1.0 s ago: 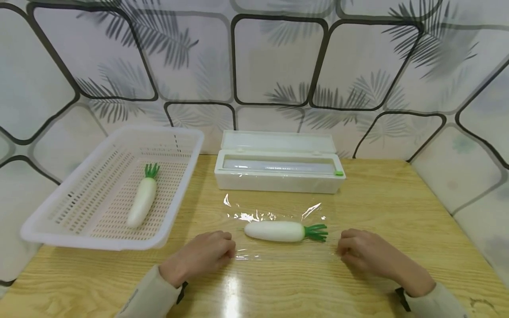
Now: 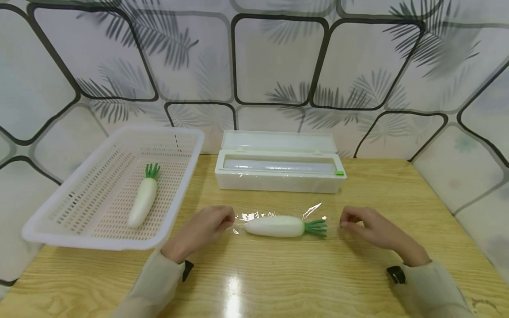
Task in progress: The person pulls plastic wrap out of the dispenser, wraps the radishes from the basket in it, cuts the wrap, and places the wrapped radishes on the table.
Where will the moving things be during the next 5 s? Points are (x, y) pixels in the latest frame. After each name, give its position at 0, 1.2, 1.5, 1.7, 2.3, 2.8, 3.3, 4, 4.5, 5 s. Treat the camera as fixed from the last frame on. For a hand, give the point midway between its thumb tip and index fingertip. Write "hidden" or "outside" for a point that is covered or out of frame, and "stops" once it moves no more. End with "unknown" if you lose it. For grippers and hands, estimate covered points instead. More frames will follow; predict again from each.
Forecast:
white radish with green leaves: (282, 227) (282, 227) (282, 227) (282, 227) (283, 226) (283, 226) (283, 224) (282, 217) (282, 215) (281, 208)
sheet of clear plastic wrap: (280, 213) (280, 214) (280, 214) (279, 213) (280, 213) (281, 212) (281, 210) (281, 207) (280, 206) (279, 201)
left hand: (230, 224) (237, 226) (238, 226) (240, 226) (246, 225) (250, 225) (251, 224) (253, 214) (248, 215) (249, 205)
right hand: (342, 226) (328, 228) (327, 227) (328, 223) (319, 229) (317, 230) (316, 227) (314, 221) (312, 220) (312, 207)

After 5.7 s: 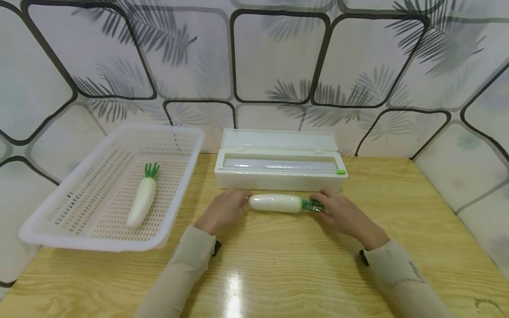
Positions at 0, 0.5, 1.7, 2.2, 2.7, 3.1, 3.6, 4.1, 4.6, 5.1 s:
left hand: (251, 201) (251, 196) (255, 198) (258, 192) (271, 183) (283, 182) (291, 180) (306, 179) (325, 173) (339, 173)
right hand: (312, 207) (313, 200) (311, 196) (320, 190) (339, 178) (339, 175) (336, 171) stops

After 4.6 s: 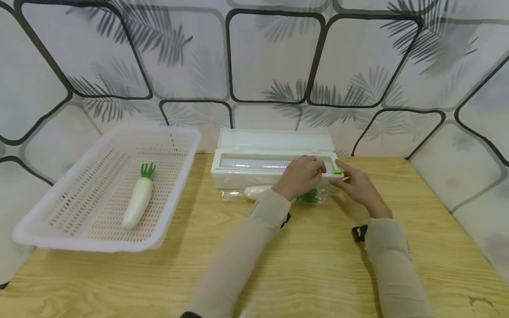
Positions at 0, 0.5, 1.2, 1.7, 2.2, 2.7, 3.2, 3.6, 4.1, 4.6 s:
green sliding cutter tab: (337, 171) (337, 171) (339, 172) (333, 172) (321, 172) (276, 170) (245, 169) (236, 168) (224, 167) hidden
left hand: (321, 173) (335, 173) (335, 172) (331, 173) (319, 172) (275, 171) (245, 170) (248, 168) (228, 165) (223, 164)

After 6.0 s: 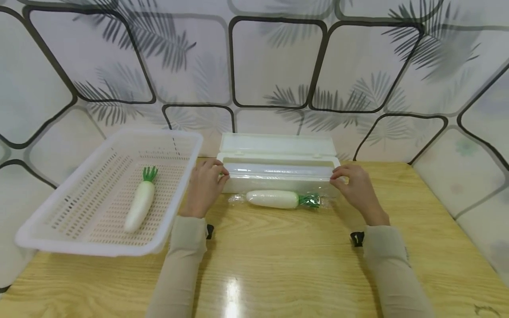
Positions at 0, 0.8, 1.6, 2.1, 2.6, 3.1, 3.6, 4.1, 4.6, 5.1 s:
sheet of clear plastic wrap: (279, 193) (278, 196) (280, 197) (280, 198) (279, 198) (281, 197) (281, 199) (280, 198) (281, 199) (280, 205)
left hand: (228, 177) (226, 176) (237, 176) (235, 179) (232, 185) (233, 194) (237, 204) (235, 198) (246, 198) (244, 196)
right hand: (331, 181) (331, 182) (334, 192) (334, 192) (331, 193) (331, 196) (326, 202) (325, 198) (321, 204) (321, 206)

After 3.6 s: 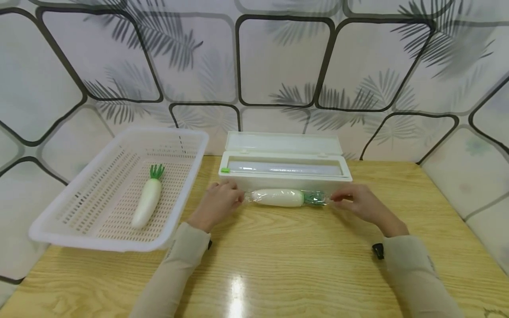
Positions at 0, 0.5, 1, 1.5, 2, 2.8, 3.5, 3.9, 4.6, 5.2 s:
white radish with green leaves: (285, 198) (285, 196) (285, 197) (285, 204) (285, 209) stops
sheet of clear plastic wrap: (285, 197) (285, 196) (285, 197) (285, 204) (285, 209) stops
left hand: (242, 203) (240, 197) (251, 197) (249, 195) (249, 205) (247, 203) (243, 207) (243, 206) (248, 204) (249, 204)
right hand: (332, 202) (330, 198) (326, 204) (327, 206) (328, 207) (329, 207) (328, 209) (328, 210) (329, 213) (331, 214)

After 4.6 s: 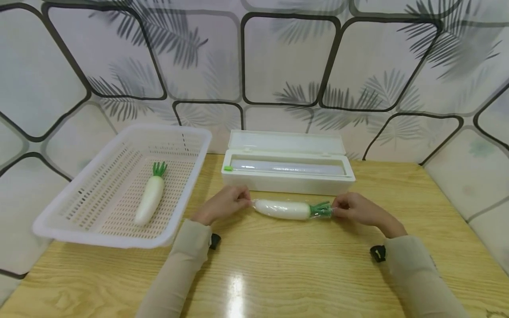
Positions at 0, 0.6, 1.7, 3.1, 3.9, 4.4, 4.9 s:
white radish with green leaves: (289, 210) (290, 210) (289, 209) (289, 207) (323, 207) (351, 207) (382, 191)
sheet of clear plastic wrap: (289, 210) (290, 210) (289, 209) (287, 207) (320, 207) (349, 206) (381, 190)
left hand: (250, 203) (251, 203) (248, 206) (250, 193) (281, 204) (306, 218) (325, 226)
right hand: (332, 213) (334, 214) (327, 208) (295, 210) (328, 212) (356, 212) (384, 198)

